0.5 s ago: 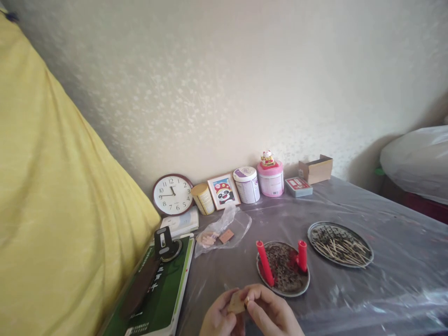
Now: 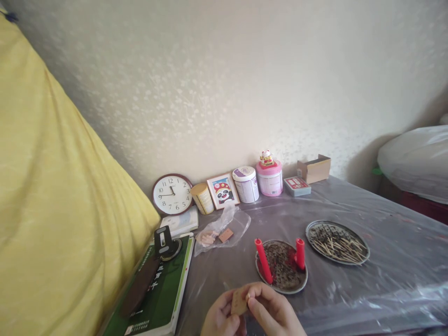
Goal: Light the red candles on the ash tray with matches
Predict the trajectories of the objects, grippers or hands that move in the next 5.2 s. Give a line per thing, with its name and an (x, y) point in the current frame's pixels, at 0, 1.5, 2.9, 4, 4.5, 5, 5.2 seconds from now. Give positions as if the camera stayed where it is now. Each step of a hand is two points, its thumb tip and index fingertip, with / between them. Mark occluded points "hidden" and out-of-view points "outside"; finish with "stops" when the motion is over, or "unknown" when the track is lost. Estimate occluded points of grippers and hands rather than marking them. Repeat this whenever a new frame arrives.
small brown matchbox: (239, 301) (238, 303) (227, 296) (231, 301) (231, 302) (232, 304) (237, 321)
left hand: (235, 315)/(244, 295) (237, 317)/(243, 299) (218, 306)/(231, 293) (224, 314)/(234, 297) (224, 317)/(235, 298) (226, 319)/(237, 301) outside/(240, 309)
right hand: (248, 298)/(248, 309) (246, 298)/(245, 311) (252, 288)/(254, 297) (253, 304)/(252, 307) unknown

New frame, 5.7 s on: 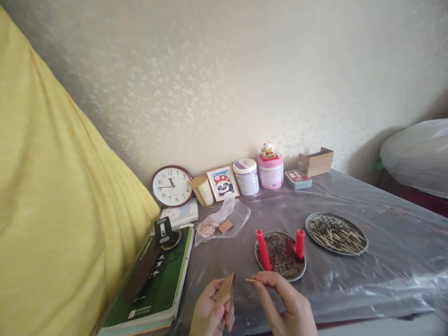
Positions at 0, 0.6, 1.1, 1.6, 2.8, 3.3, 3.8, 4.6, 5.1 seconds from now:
small brown matchbox: (225, 289) (212, 285) (229, 293) (215, 292) (204, 271) stops
wooden matchstick: (251, 280) (251, 276) (246, 298) (249, 277) (254, 275) stops
left hand: (219, 302)/(231, 284) (208, 306)/(221, 283) (223, 309)/(233, 287) (215, 308)/(222, 285) (202, 272)/(208, 265) stops
right hand: (259, 284)/(256, 282) (257, 278)/(255, 280) (256, 302)/(252, 304) (259, 274)/(257, 280) (262, 273)/(260, 284) (261, 273)/(257, 280) stops

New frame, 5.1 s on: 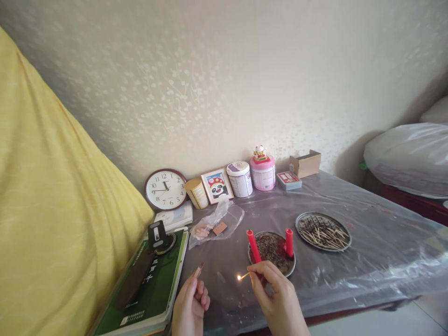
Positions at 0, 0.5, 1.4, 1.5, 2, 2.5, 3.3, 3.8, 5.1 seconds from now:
wooden matchstick: (244, 275) (244, 274) (255, 241) (258, 234) (257, 232) (258, 232) (291, 228) (297, 230) (297, 231)
left hand: (196, 274)/(202, 269) (197, 274)/(203, 270) (198, 276)/(203, 271) (197, 276)/(202, 270) (197, 275)/(202, 271) (197, 276)/(202, 271) (198, 276)/(201, 278) (199, 277)/(202, 271) (199, 276)/(203, 274)
right hand: (252, 273)/(248, 277) (252, 271)/(248, 276) (265, 242)/(263, 245) (269, 238)/(268, 241) (265, 237)/(266, 240) (267, 238)/(266, 240) (301, 233)/(300, 236) (307, 234)/(305, 238) (306, 234)/(303, 238)

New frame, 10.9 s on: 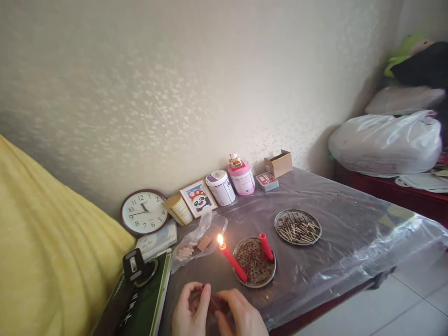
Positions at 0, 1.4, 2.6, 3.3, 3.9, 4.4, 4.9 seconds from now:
small brown matchbox: (208, 301) (206, 308) (196, 319) (193, 311) (196, 315) (199, 313) (208, 313)
left hand: (213, 292)/(204, 294) (197, 299)/(200, 298) (185, 296)/(193, 305) (198, 296)/(201, 314) (202, 296)/(204, 315) (203, 297)/(208, 309) (211, 297)/(216, 308)

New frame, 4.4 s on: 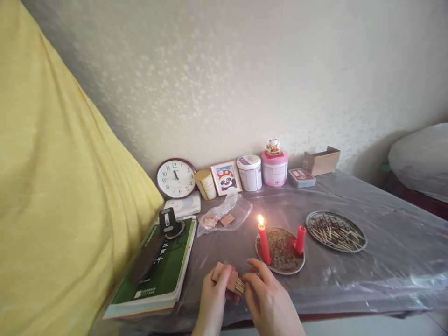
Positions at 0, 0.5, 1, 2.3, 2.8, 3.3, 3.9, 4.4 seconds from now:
small brown matchbox: (226, 277) (232, 280) (233, 280) (228, 276) (228, 275) (229, 269) (231, 268) (239, 272)
wooden matchstick: hidden hidden hidden (246, 279) (242, 270) (248, 263) (249, 260) (252, 257)
left hand: (232, 265)/(234, 277) (238, 268)/(240, 278) (240, 269)/(241, 280) (233, 264)/(235, 275) (224, 261)/(231, 271) (232, 267)/(234, 264) (233, 271)/(234, 265) (233, 274)/(237, 260)
right hand: (253, 283)/(242, 283) (255, 284)/(248, 289) (256, 284)/(249, 292) (260, 281)/(253, 285) (247, 276)/(247, 287) (252, 270)/(252, 278) (254, 279)/(244, 279) (251, 274)/(244, 274)

